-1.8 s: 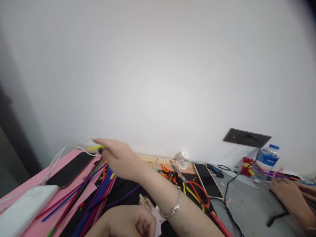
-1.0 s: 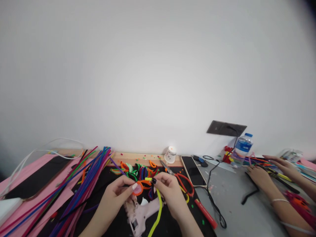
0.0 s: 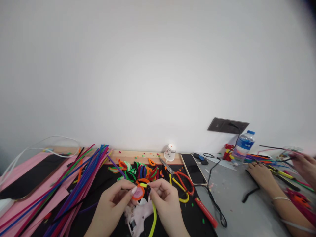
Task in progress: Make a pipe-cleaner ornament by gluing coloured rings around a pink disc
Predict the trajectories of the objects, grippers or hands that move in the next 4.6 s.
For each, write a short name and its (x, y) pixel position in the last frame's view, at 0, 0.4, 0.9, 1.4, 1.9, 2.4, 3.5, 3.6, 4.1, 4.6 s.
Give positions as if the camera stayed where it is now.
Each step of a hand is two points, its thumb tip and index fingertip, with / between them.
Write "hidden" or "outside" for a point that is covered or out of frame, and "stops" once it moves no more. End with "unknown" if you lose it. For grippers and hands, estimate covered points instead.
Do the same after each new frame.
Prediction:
yellow pipe cleaner: (155, 211) (154, 212) (155, 213) (159, 215) (158, 212) (156, 215) (157, 218) (157, 218) (157, 220) (156, 222)
left hand: (135, 189)/(135, 191) (135, 190)/(135, 192) (136, 189)/(135, 188) (135, 191)/(139, 187) (133, 190)/(140, 189) (133, 186)/(135, 183) (133, 187)/(134, 185) stops
right hand: (148, 190)/(148, 189) (148, 190)/(148, 190) (147, 189)/(145, 190) (147, 190)/(145, 193) (149, 190)/(146, 185) (148, 191)/(144, 189) (147, 195)/(142, 196) (148, 194)/(143, 195) (149, 194)/(142, 191) (149, 194)/(140, 190)

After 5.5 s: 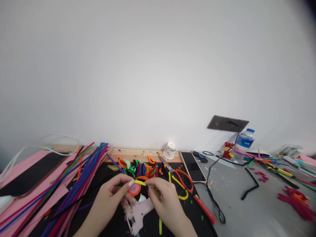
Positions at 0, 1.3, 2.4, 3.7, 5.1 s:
yellow pipe cleaner: (160, 221) (163, 206) (161, 206) (147, 208) (135, 209)
right hand: (152, 190)/(144, 187) (148, 191)/(150, 198) (147, 191)/(148, 201) (141, 192)/(142, 210) (136, 194)/(140, 200)

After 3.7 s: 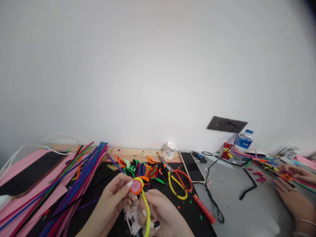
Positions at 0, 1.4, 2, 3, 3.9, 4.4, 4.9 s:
yellow pipe cleaner: (148, 208) (135, 209) (151, 222) (155, 220) (156, 223) (155, 205) (154, 206)
pink disc with orange ring: (136, 186) (136, 185) (138, 187) (138, 188) (139, 190) (144, 183) (143, 186)
left hand: (134, 184)/(131, 184) (134, 182)/(131, 183) (135, 185)/(133, 185) (133, 187)/(138, 186) (136, 187)/(136, 180) (134, 189)/(140, 182) (132, 190)/(140, 183)
right hand: (142, 192)/(143, 209) (136, 194)/(140, 200) (147, 189)/(140, 183) (147, 189)/(141, 186) (146, 189)/(143, 186) (146, 181)/(150, 182) (145, 183)/(149, 184)

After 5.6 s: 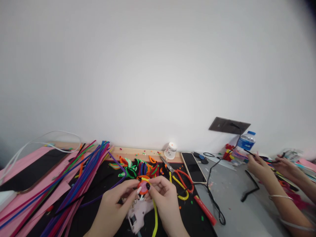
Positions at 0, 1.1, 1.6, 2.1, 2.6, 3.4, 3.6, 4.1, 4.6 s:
yellow pipe cleaner: (156, 209) (153, 209) (154, 210) (152, 209) (147, 209) (137, 212) (145, 187) (132, 198) (143, 192)
left hand: (136, 191)/(140, 186) (134, 187)/(137, 184) (134, 187)/(139, 186) (134, 187)/(138, 185) (138, 187)/(136, 179) (142, 198)/(142, 179) (142, 199)/(144, 181) (137, 192)/(143, 178) (137, 193)/(143, 179)
right hand: (146, 185)/(149, 185) (143, 188)/(147, 188) (143, 188)/(146, 188) (142, 187)/(147, 188) (144, 187)/(146, 187) (143, 192)/(149, 187) (143, 195)/(148, 191) (149, 189)/(145, 184) (148, 189)/(144, 184)

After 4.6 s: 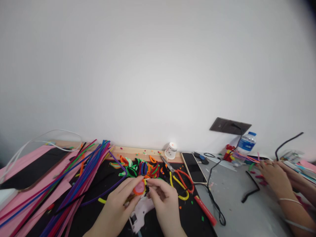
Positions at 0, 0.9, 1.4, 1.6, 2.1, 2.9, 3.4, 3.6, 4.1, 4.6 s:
yellow pipe cleaner: (144, 192) (146, 189) (143, 195) (143, 195) (142, 183) (142, 184) (144, 184) stops
pink disc with orange ring: (139, 188) (140, 188) (139, 191) (139, 192) (142, 191) stops
left hand: (138, 192)/(144, 179) (138, 191)/(147, 178) (139, 196)/(148, 178) (138, 196)/(149, 178) (142, 186)/(140, 205) (140, 190)/(145, 180) (140, 190)/(144, 190) (140, 190)/(143, 193) stops
right hand: (149, 188)/(145, 184) (148, 187)/(148, 186) (147, 186)/(148, 190) (148, 185)/(148, 189) (146, 192)/(147, 186) (148, 189)/(150, 182) (148, 190)/(150, 184) (149, 190)/(150, 186) (150, 189)/(150, 189) (149, 190)/(151, 184)

